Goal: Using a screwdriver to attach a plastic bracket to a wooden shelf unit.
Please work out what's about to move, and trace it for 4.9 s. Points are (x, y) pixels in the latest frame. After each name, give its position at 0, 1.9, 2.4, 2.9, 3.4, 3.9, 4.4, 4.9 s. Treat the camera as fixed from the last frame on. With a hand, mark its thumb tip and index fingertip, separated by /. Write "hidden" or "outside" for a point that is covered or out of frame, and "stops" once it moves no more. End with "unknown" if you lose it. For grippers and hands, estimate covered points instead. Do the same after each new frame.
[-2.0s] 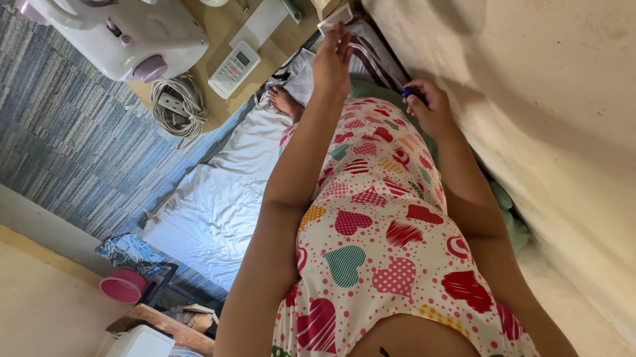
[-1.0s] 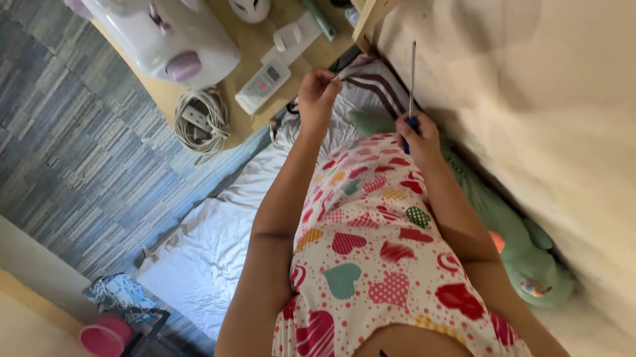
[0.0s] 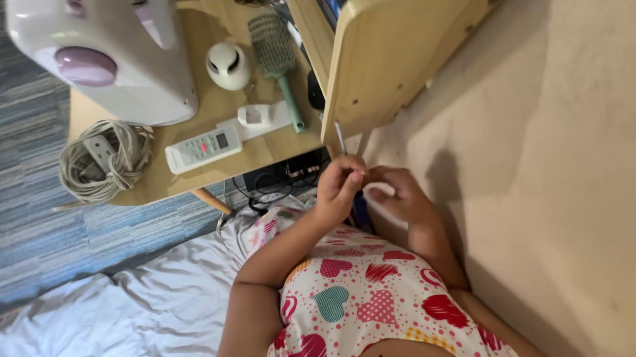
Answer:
blue-handled screwdriver: (350, 171) (367, 135) (372, 134) (377, 126) (396, 128) (423, 132) (405, 158) (398, 148)
left hand: (359, 174)/(361, 170) (376, 141)/(379, 139) (383, 137)/(388, 135) (388, 128)/(391, 127) (395, 148)/(399, 144) (401, 143)/(403, 136) (383, 145)/(382, 140) (378, 141)/(375, 134)
right hand: (371, 192)/(364, 177) (511, 44)/(502, 11) (512, 37)/(503, 6) outside (409, 133)/(396, 117) (440, 134)/(427, 135) (389, 148)/(396, 138) (379, 136)/(385, 124)

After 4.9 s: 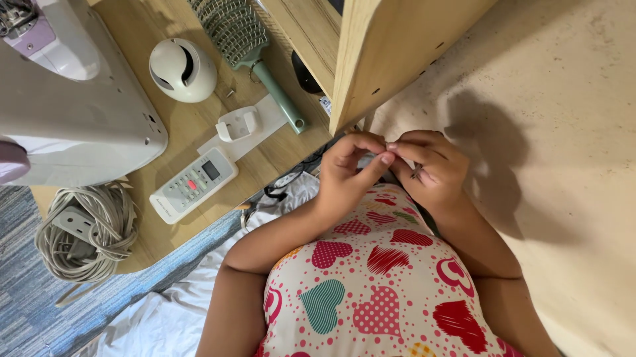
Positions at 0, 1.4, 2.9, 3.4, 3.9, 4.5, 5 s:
blue-handled screwdriver: (416, 173) (385, 138) hidden hidden (369, 165) (397, 142) (397, 139)
left hand: (388, 158)/(381, 149) (359, 132)/(366, 118) (360, 132)/(359, 124) (359, 131)/(358, 123) (357, 133)/(359, 123) (361, 139)/(361, 127) (361, 140)/(356, 132)
right hand: (387, 152)/(395, 144) (377, 143)/(364, 135) (371, 153)/(365, 147) (368, 152)/(354, 144) (383, 154)/(375, 148) (374, 133)/(378, 131) (377, 139)/(381, 130)

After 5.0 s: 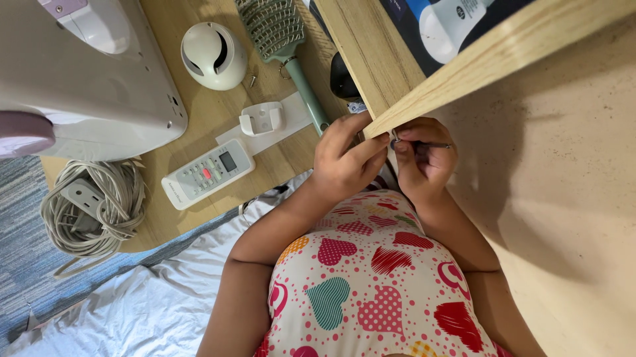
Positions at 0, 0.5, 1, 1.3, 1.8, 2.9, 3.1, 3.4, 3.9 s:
blue-handled screwdriver: (421, 146) (422, 143) (416, 149) (390, 163) hidden hidden hidden hidden hidden
left hand: (385, 142)/(384, 135) (389, 146)/(397, 134) (380, 140)/(396, 129) (383, 142)/(396, 130) (382, 138)/(394, 130) (382, 137)/(389, 131) stops
right hand: (400, 142)/(406, 134) (397, 138)/(403, 134) (425, 155)/(404, 134) (408, 162)/(389, 148) (396, 160)/(387, 153) (397, 152)/(386, 145) (389, 155)/(377, 143) (392, 159)/(374, 147) (390, 159)/(374, 149)

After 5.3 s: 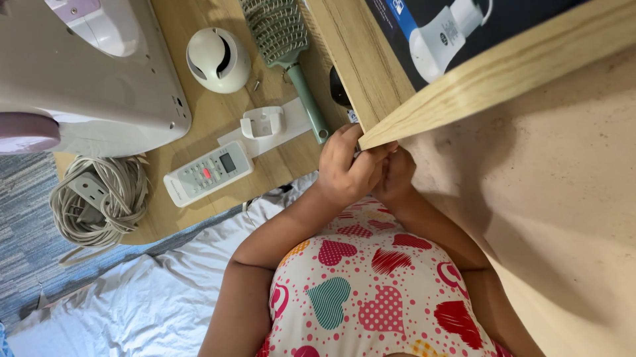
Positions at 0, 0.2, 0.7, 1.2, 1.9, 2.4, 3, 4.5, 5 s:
blue-handled screwdriver: hidden hidden hidden (413, 173) (432, 200) (434, 202) (434, 204) (430, 200) (421, 205)
left hand: (384, 143)/(390, 139) (383, 146)/(390, 142) (386, 146)/(388, 144) (381, 149)/(391, 146) (384, 145)/(378, 143) (382, 146)/(379, 141) (378, 147)/(383, 141) (382, 144)/(404, 147) (389, 147)/(409, 154)
right hand: (383, 161)/(379, 150) (382, 161)/(378, 147) (385, 163)/(378, 143) (411, 181)/(408, 159) (423, 199)/(410, 162) (423, 201)/(409, 163) (422, 200)/(409, 164) (412, 184)/(409, 165) (406, 181)/(409, 168)

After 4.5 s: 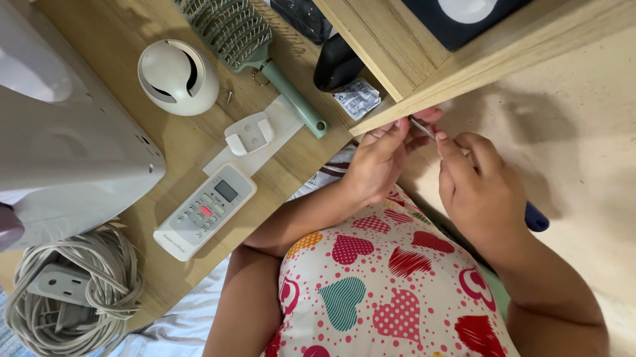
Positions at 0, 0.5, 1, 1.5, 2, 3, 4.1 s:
blue-handled screwdriver: (475, 171) (463, 178) (480, 169) (464, 188) (448, 179) (477, 188) (479, 192)
left hand: (398, 120)/(424, 119) (402, 123)/(425, 125) (406, 120)/(424, 122) (408, 117)/(423, 117) (403, 118)/(415, 113) (409, 125)/(424, 124) (394, 142)/(411, 125)
right hand: (445, 157)/(442, 137) (436, 156)/(438, 140) (442, 152)/(439, 129) (439, 146)/(418, 155) (421, 173)/(426, 137) (491, 214)/(482, 183) (487, 222)/(482, 185)

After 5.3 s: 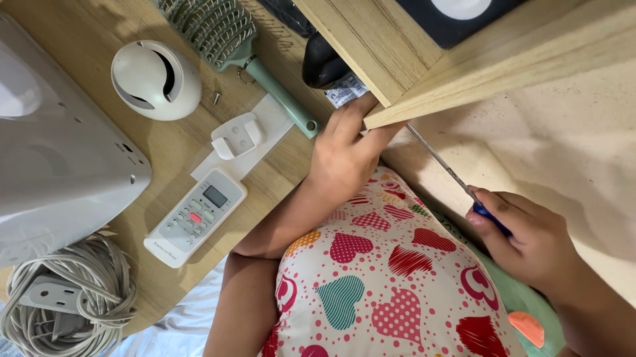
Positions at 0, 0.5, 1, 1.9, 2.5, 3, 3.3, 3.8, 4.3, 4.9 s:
blue-handled screwdriver: (469, 191) (470, 195) (462, 193) (464, 194) (484, 191) (468, 196) (468, 202) (473, 195) (463, 200) (473, 195)
left hand: (380, 134)/(400, 116) (382, 138)/(401, 122) (387, 136)/(401, 122) (384, 138)/(403, 120) (382, 139)/(395, 125) (381, 141)/(393, 128) (383, 141)/(399, 124) (383, 137)/(399, 121) (386, 138)/(404, 121) (382, 141)/(397, 127)
right hand: (473, 217)/(474, 189) (500, 212)/(470, 207) (469, 235)/(478, 187) (491, 221)/(475, 195) (501, 223)/(497, 203) (486, 233)/(489, 201) (514, 226)/(477, 208) (491, 223)/(504, 199) (491, 234)/(483, 203) (489, 224)/(507, 207)

